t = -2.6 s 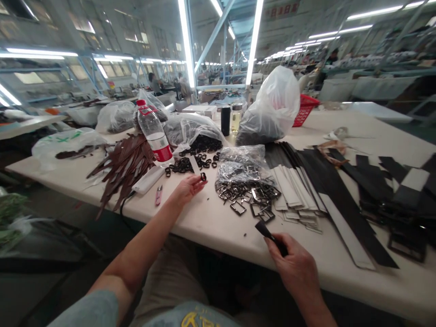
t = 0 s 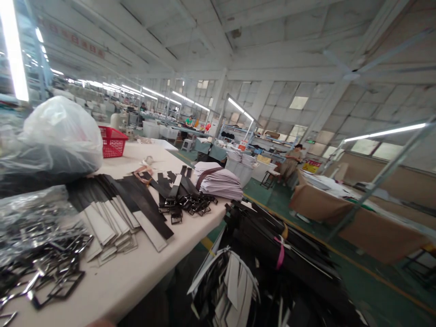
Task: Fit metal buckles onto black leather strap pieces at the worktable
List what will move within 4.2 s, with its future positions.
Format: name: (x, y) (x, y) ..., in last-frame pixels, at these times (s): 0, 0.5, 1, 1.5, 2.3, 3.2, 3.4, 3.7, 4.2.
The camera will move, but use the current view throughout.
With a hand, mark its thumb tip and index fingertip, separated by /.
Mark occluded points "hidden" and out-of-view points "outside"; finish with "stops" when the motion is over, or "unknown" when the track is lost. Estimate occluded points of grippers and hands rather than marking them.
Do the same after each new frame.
black leather strap: hidden outside (94, 313) (90, 322) (83, 314) outside outside outside outside
rectangular metal buckle: outside outside outside outside hidden outside outside (27, 326) outside

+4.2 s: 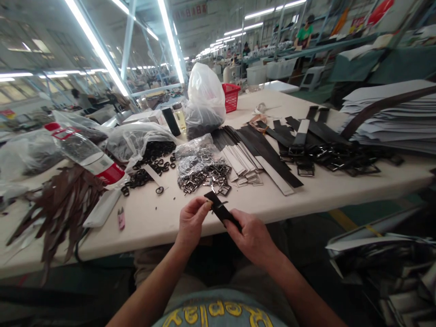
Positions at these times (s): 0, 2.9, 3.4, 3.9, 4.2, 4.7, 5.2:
black leather strap: (225, 213) hidden hidden (226, 192) (215, 186) (218, 180) (215, 178)

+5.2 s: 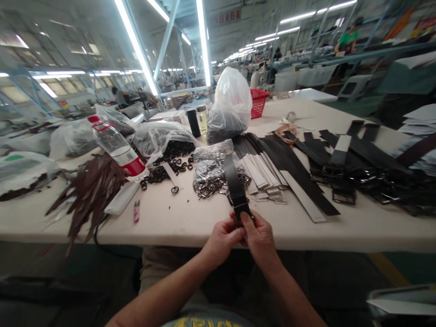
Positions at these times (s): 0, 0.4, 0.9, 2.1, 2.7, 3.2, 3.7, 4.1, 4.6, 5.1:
black leather strap: (236, 189) (237, 190) (230, 195) (229, 190) (233, 187) (232, 187) (233, 189) (227, 193) (218, 188) (225, 193)
rectangular metal buckle: (243, 221) (247, 219) (237, 224) hidden hidden hidden (242, 230) hidden hidden hidden
black keeper loop: (174, 190) (175, 190) (201, 195) (237, 213) (234, 213) (235, 213) (237, 206) (234, 206) (236, 208) (240, 212)
left hand: (252, 229)/(251, 230) (181, 197)/(182, 197) (199, 192)/(204, 195) (236, 216)/(237, 213) (237, 220)/(239, 212) (235, 218)/(240, 216) (235, 209)/(231, 210) (226, 190)/(235, 194) (233, 205)/(237, 204) (233, 208)/(242, 205)
right hand: (242, 211)/(236, 214) (242, 208)/(238, 212) (234, 211)/(233, 217) (229, 219)/(228, 221) (237, 215)/(231, 213) (234, 218)/(231, 218) (239, 211)/(235, 216) (234, 213)/(233, 215) (233, 212)/(230, 209) (236, 213)/(233, 218)

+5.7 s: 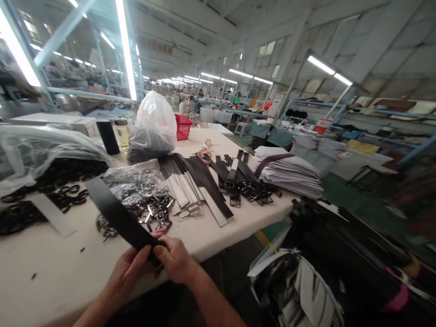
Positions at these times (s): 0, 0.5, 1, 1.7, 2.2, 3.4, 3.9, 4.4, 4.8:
black leather strap: (124, 221) (129, 227) (131, 225) (124, 222) (138, 217) hidden hidden hidden hidden
black leather strap with pale backing: hidden hidden hidden hidden hidden (218, 189) (206, 175) (207, 177) (176, 170)
left hand: (151, 246)/(158, 238) (141, 245)/(153, 233) (143, 249)/(157, 230) (137, 240)/(154, 233) (151, 248)/(160, 236) (150, 250)/(159, 238) unknown
right hand: (152, 249)/(148, 251) (148, 250)/(147, 254) (149, 245)/(149, 252) (148, 242)/(146, 242) (154, 243)/(151, 246) (207, 188)/(211, 184) (210, 187)/(213, 185) (211, 185)/(214, 184) (189, 197)/(187, 188)

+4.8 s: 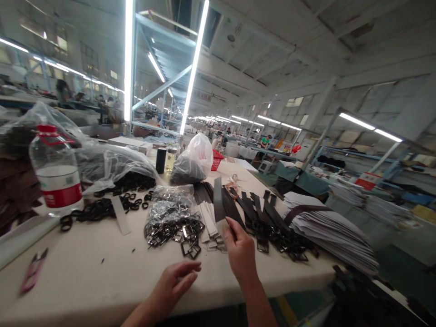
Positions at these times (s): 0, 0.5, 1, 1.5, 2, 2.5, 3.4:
black leather strap with pale backing: (219, 202) (155, 297) (168, 307) (173, 302) (176, 312) (174, 318) (188, 296)
left hand: (195, 275)/(201, 265) (127, 266)/(133, 261) (146, 285)/(151, 275) (149, 284)/(150, 288) (164, 309)/(162, 306) (164, 309)/(166, 302) outside
right hand: (227, 229)/(224, 220) (198, 314)/(188, 309) outside/(185, 320) (208, 310)/(201, 305) (175, 325)/(177, 299) (172, 325)/(173, 320) (194, 298)/(193, 304)

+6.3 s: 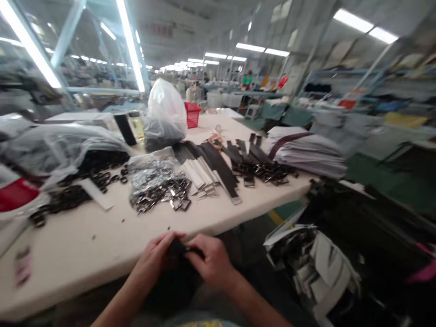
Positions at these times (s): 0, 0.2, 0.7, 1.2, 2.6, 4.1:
black leather strap with pale backing: (181, 249) (183, 247) (177, 248) (178, 257) (175, 253) (177, 235)
black keeper loop: hidden hidden hidden hidden (125, 195) (178, 238)
left hand: (174, 235)/(181, 241) (178, 236)/(188, 229) (175, 237)/(187, 232) (165, 240)/(169, 228) (126, 197)/(132, 189) (171, 234)/(175, 235)
right hand: (186, 257)/(182, 256) (187, 249)/(181, 249) (186, 254)/(189, 266) (181, 248)/(178, 256) (177, 251)/(179, 263) (179, 245)/(177, 251)

